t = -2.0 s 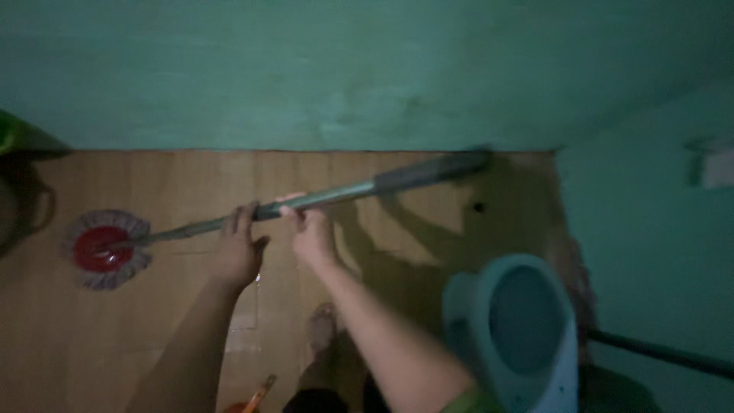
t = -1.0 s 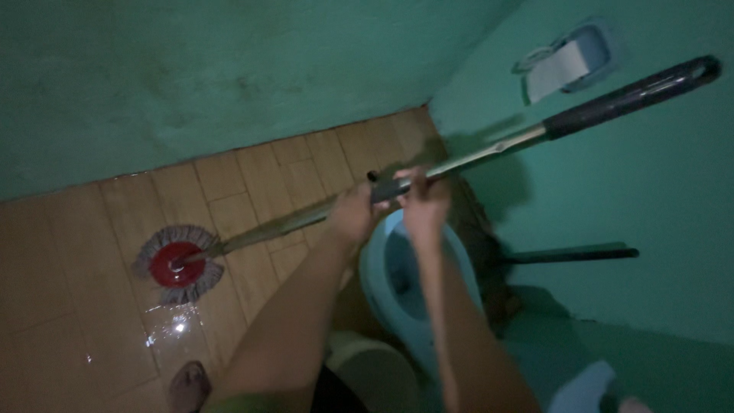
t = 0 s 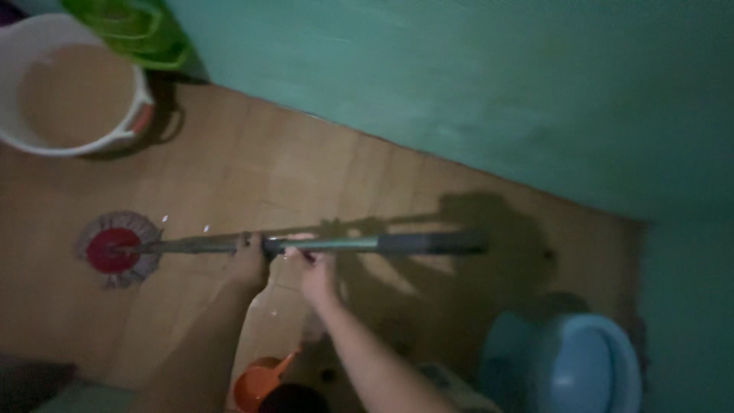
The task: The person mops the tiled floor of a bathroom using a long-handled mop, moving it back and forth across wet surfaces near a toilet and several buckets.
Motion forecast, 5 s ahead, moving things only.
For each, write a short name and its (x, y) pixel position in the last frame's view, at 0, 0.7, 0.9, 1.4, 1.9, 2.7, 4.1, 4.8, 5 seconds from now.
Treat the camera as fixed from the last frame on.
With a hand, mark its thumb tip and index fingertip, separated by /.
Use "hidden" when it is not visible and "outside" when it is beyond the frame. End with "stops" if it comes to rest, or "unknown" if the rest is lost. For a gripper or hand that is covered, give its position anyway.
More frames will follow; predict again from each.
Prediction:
long-handled mop with red round head: (271, 245) (427, 227) (503, 232) (425, 244) (265, 236) (113, 225) (296, 237) (46, 246) (64, 245)
left hand: (270, 254)/(262, 234) (413, 259)/(404, 222) (475, 234)/(474, 226) (405, 242)/(406, 237) (247, 242)/(253, 225) (120, 236)/(103, 220) (291, 243)/(287, 234) (55, 256)/(38, 252) (71, 255)/(58, 247)
right hand: (288, 250)/(290, 243) (463, 225)/(460, 222) (549, 229)/(543, 225) (454, 250)/(453, 247) (285, 235)/(289, 227) (132, 224)/(138, 215) (318, 230)/(321, 231) (57, 243)/(82, 239) (55, 241)/(84, 240)

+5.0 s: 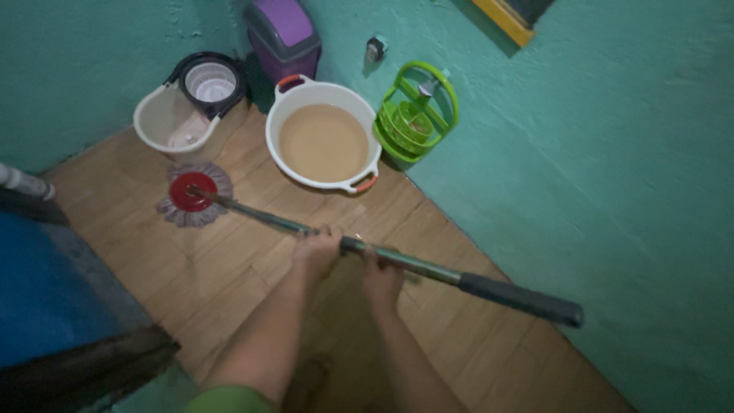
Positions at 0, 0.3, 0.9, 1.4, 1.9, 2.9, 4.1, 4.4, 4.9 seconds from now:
long-handled mop with red round head: (351, 244) (399, 269) (492, 324) (374, 287) (259, 271) (453, 286) (400, 285) (337, 274) (434, 310)
left hand: (337, 249)/(332, 239) (390, 277)/(381, 264) (479, 328)/(468, 314) (365, 292)/(357, 275) (263, 274)/(258, 266) (434, 293)/(432, 283) (387, 287)/(379, 283) (338, 286)/(327, 271) (433, 321)/(421, 302)
right hand: (368, 247)/(374, 253) (425, 275)/(422, 276) (529, 324)/(523, 326) (394, 287)/(395, 286) (264, 276)/(271, 271) (485, 286)/(482, 289) (426, 285)/(429, 288) (357, 271)/(360, 275) (458, 308)/(452, 319)

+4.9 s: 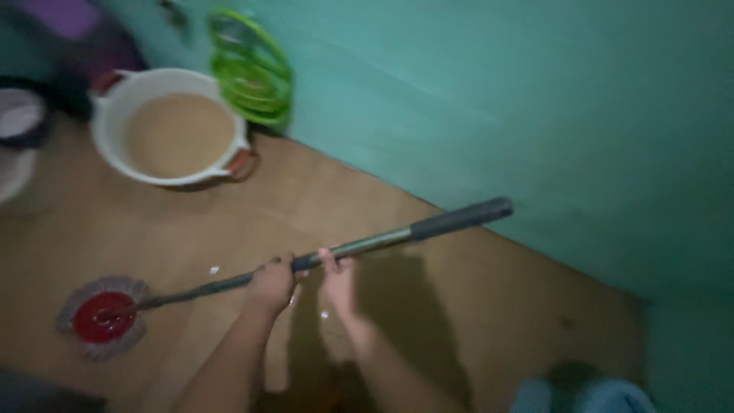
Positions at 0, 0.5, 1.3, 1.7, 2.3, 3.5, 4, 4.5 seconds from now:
long-handled mop with red round head: (303, 263) (520, 264) (358, 278) (232, 264) (292, 266) (456, 275) (293, 269) (250, 263)
left hand: (305, 274)/(292, 261) (492, 267)/(491, 263) (340, 277)/(347, 270) (225, 269)/(227, 259) (285, 267)/(287, 263) (453, 280)/(454, 271) (292, 274)/(290, 262) (248, 268)/(251, 248)
right hand: (323, 251)/(323, 264) (565, 255)/(563, 258) (380, 280)/(380, 285) (242, 268)/(247, 259) (303, 265)/(307, 259) (468, 273)/(472, 270) (299, 273)/(308, 262) (254, 266)/(258, 257)

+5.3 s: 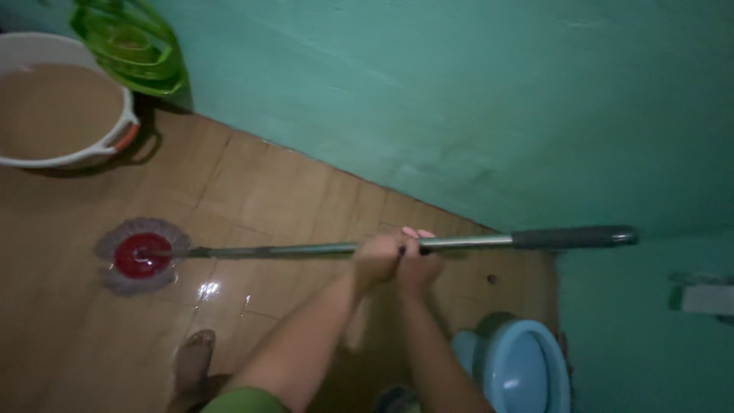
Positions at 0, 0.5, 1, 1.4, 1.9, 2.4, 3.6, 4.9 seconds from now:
long-handled mop with red round head: (397, 245) (338, 237) (103, 245) (33, 245) (276, 230) (461, 255) (177, 224) (219, 207)
left hand: (395, 249)/(396, 246) (339, 249)/(348, 234) (110, 252)/(116, 238) (44, 254)/(39, 243) (268, 237)/(267, 229) (451, 260)/(449, 252) (191, 229)/(176, 224) (232, 214)/(215, 207)
right hand: (410, 240)/(416, 233) (347, 231)/(352, 228) (113, 248)/(120, 236) (38, 250)/(50, 237) (287, 222)/(291, 220) (483, 240)/(489, 239) (173, 206)/(182, 198) (215, 191)/(223, 182)

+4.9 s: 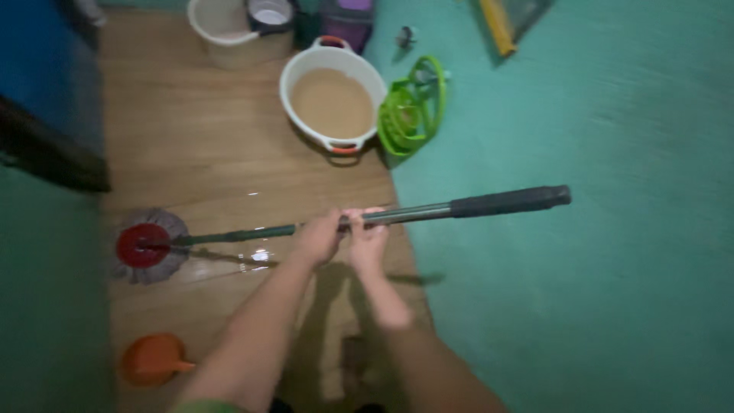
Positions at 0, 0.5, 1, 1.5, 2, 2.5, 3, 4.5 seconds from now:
long-handled mop with red round head: (342, 221) (292, 186) (350, 182) (490, 166) (452, 174) (297, 207) (300, 202) (380, 208)
left hand: (342, 234)/(339, 218) (295, 194)/(292, 177) (347, 191)/(340, 183) (488, 181)/(478, 166) (449, 185)/(442, 169) (300, 212)/(294, 199) (303, 206)/(294, 198) (376, 212)/(369, 204)
right hand: (354, 213)/(363, 214) (303, 173)/(314, 171) (361, 170)/(370, 168) (507, 151)/(519, 148) (465, 158)/(475, 156) (306, 197)/(311, 194) (306, 189)/(312, 188) (390, 190)/(394, 190)

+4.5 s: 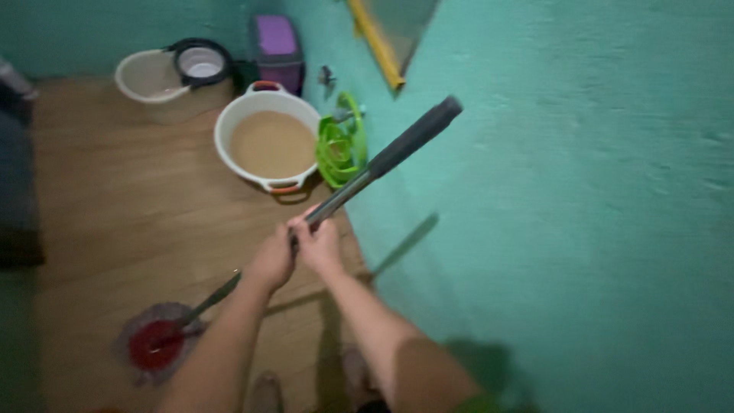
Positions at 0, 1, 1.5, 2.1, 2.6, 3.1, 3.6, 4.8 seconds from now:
long-handled mop with red round head: (294, 239) (183, 212) (211, 213) (114, 317) (59, 343) outside outside outside
left hand: (293, 243)/(287, 235) (192, 218)/(180, 212) (217, 215)/(208, 216) (125, 319)/(114, 322) (75, 342)/(53, 343) (9, 328)/outside outside outside
right hand: (297, 219)/(302, 219) (182, 188)/(193, 184) (209, 192)/(215, 184) (107, 299)/(113, 290) (47, 327)/(53, 312) outside outside outside

